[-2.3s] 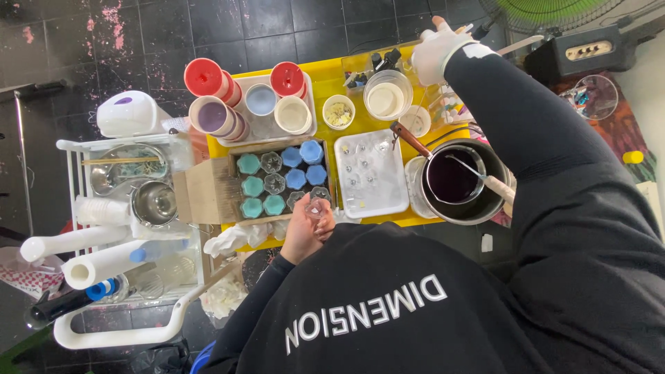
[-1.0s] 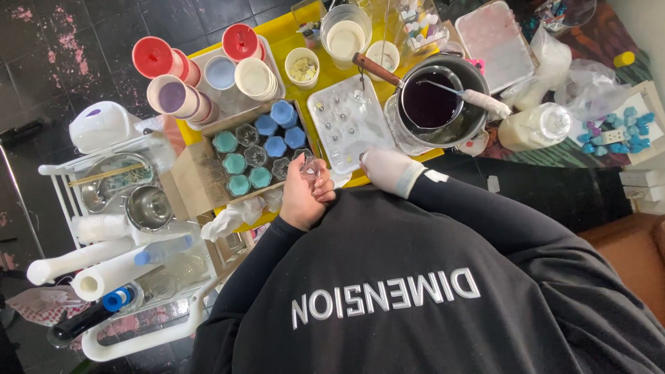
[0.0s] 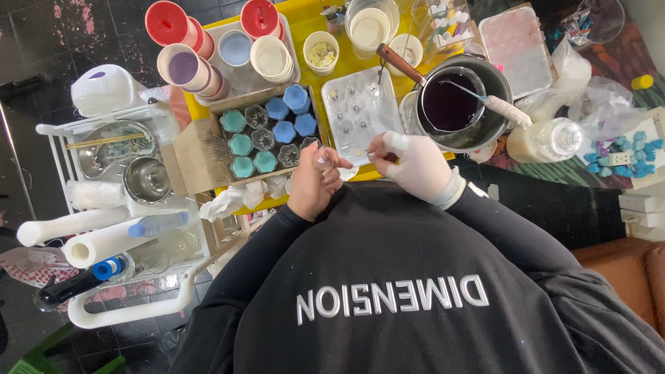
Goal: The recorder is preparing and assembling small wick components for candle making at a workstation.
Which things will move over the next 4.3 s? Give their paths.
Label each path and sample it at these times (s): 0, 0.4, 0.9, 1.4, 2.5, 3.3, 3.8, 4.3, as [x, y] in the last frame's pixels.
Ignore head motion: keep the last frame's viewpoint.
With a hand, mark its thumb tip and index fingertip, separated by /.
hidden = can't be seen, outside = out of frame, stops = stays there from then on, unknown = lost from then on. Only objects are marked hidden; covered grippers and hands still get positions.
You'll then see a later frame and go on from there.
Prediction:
small clear plastic candle mold: [325, 162] [333, 157] [335, 158] [335, 157] [347, 165] stops
small metal wick tab: [368, 154] [362, 158] [359, 156] [362, 155] [348, 164] stops
left hand: [315, 142]/[333, 161] [325, 136]/[343, 153] [325, 140]/[346, 156] [324, 139]/[345, 155] [332, 143]/[362, 156] [334, 145]/[362, 157] stops
right hand: [374, 159]/[373, 151] [375, 165]/[371, 155] [364, 163]/[364, 154] [369, 162]/[370, 155] [359, 173]/[360, 166] [355, 173]/[358, 168] [354, 174]/[356, 167] [353, 173]/[351, 162]

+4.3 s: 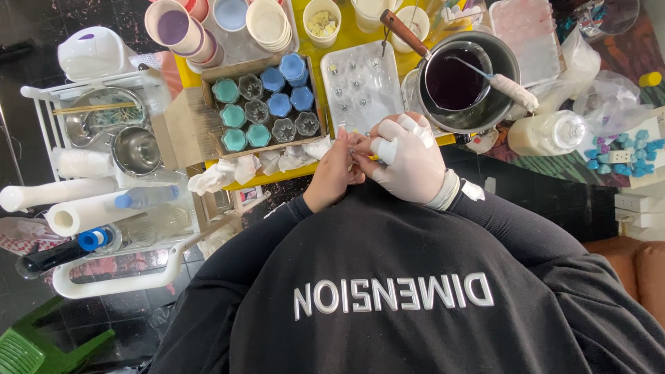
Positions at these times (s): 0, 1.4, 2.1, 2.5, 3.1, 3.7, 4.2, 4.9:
left hand: [340, 131]/[366, 150] [348, 128]/[372, 148] [355, 125]/[372, 152] [343, 124]/[375, 158] [280, 133]/[323, 144] [304, 139]/[321, 146] [309, 141]/[321, 148] [341, 144]/[345, 156]
right hand: [360, 161]/[358, 149] [362, 163]/[365, 151] [367, 162]/[370, 154] [361, 171]/[359, 140] [380, 117]/[374, 105] [377, 104]/[373, 88] [356, 137]/[359, 133] [368, 143]/[367, 141]

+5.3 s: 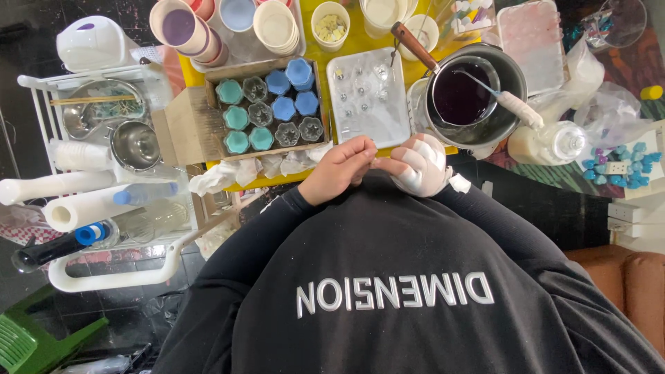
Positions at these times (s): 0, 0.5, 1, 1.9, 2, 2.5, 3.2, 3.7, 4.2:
metal wick tab with short white wick: [374, 161] [372, 147] [370, 142] [370, 140] [371, 141] [374, 143] [350, 153] hidden hidden
left hand: [369, 152]/[370, 164] [367, 144]/[369, 154] [364, 141]/[370, 152] [367, 145]/[374, 148] [367, 145]/[374, 148] [366, 146]/[371, 151] [344, 127]/[357, 134] [344, 128]/[352, 140] [350, 148]/[341, 125]
right hand: [383, 161]/[377, 160] [374, 157]/[377, 149] [374, 150]/[375, 143] [373, 145]/[375, 138] [372, 145]/[376, 138] [388, 134]/[389, 133] [374, 158]/[376, 151] [373, 160]/[376, 157] [389, 151]/[390, 150]

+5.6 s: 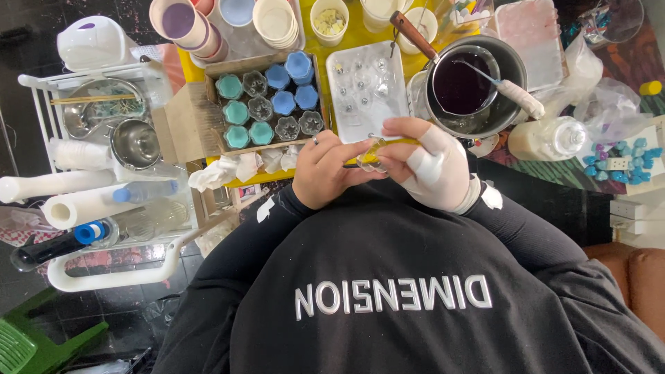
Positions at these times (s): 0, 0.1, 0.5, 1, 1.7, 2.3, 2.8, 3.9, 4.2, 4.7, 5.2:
small clear plastic candle mold: [369, 158] [367, 163] [373, 165] [375, 157] [372, 154] [361, 152] [357, 151] [328, 100] [325, 112] [367, 157] [366, 168]
left hand: [381, 177]/[367, 141] [382, 177]/[368, 144] [384, 186]/[366, 134] [387, 172]/[370, 137] [386, 171]/[374, 134] [379, 160]/[363, 133] [379, 161]/[360, 133] [317, 100]/[338, 93] [331, 117]/[335, 104] [381, 167]/[365, 141] [381, 179]/[369, 151]
right hand: [380, 159]/[386, 150] [381, 165]/[386, 157] [383, 166]/[389, 160] [396, 148]/[408, 142] [404, 135]/[398, 145] [399, 166]/[411, 164] [383, 164]/[392, 166] [371, 174]/[380, 171] [384, 157]/[394, 157] [387, 164]/[392, 158] [380, 165]/[382, 161]

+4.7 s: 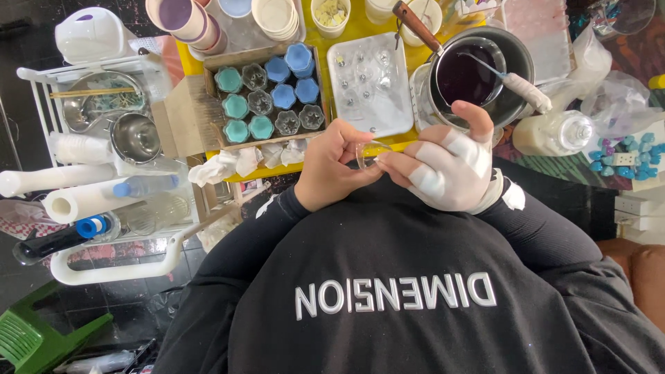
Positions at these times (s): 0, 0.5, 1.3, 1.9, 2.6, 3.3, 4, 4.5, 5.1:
small clear plastic candle mold: [369, 155] [367, 166] [368, 170] [370, 169] [367, 169] [367, 160] [365, 156] [363, 157] [339, 116]
left hand: [383, 165]/[366, 139] [382, 177]/[371, 149] [386, 196]/[374, 159] [386, 193]/[375, 157] [386, 186]/[376, 153] [383, 172]/[371, 146] [380, 166]/[368, 139] [378, 165]/[366, 141] [322, 109]/[352, 116]
right hand: [389, 163]/[394, 157] [381, 163]/[384, 159] [378, 168]/[385, 163] [377, 167]/[388, 163] [384, 179]/[381, 170] [388, 172]/[377, 161] [382, 164]/[382, 156] [376, 165]/[380, 158] [373, 170]/[381, 159]

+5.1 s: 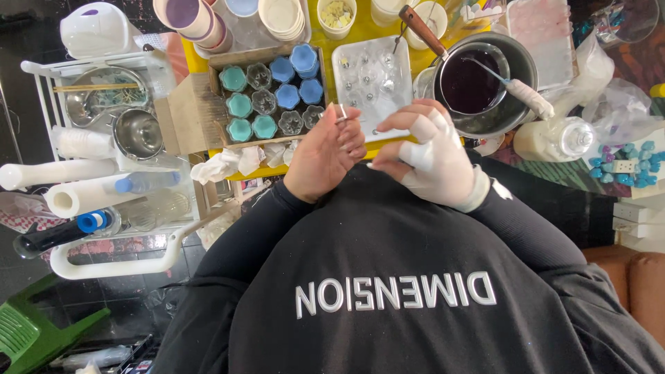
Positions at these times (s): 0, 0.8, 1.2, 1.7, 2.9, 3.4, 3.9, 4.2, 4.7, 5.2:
small clear plastic candle mold: [342, 115] [344, 145] [326, 155] [317, 159] hidden hidden hidden hidden hidden hidden
small round metal wick tab: [375, 131] [375, 131] [375, 131] hidden [371, 158] [375, 148] [368, 152] [370, 154] hidden hidden
left hand: [326, 108]/[355, 116] [338, 142]/[361, 137] [311, 164]/[342, 140] [308, 163]/[335, 141] [355, 141]/[363, 162] [371, 144]/[373, 157] [369, 151]/[371, 153] [371, 155]/[373, 154] [368, 147]/[369, 149] [369, 145]/[368, 148]
right hand: [376, 170]/[384, 159] [395, 136]/[394, 122] [382, 126]/[381, 128] [384, 125]/[382, 126] [385, 161]/[383, 151] [385, 151]/[381, 139] [373, 161]/[376, 145] [373, 163]/[376, 156] [378, 157]/[383, 143] [383, 155]/[382, 147]

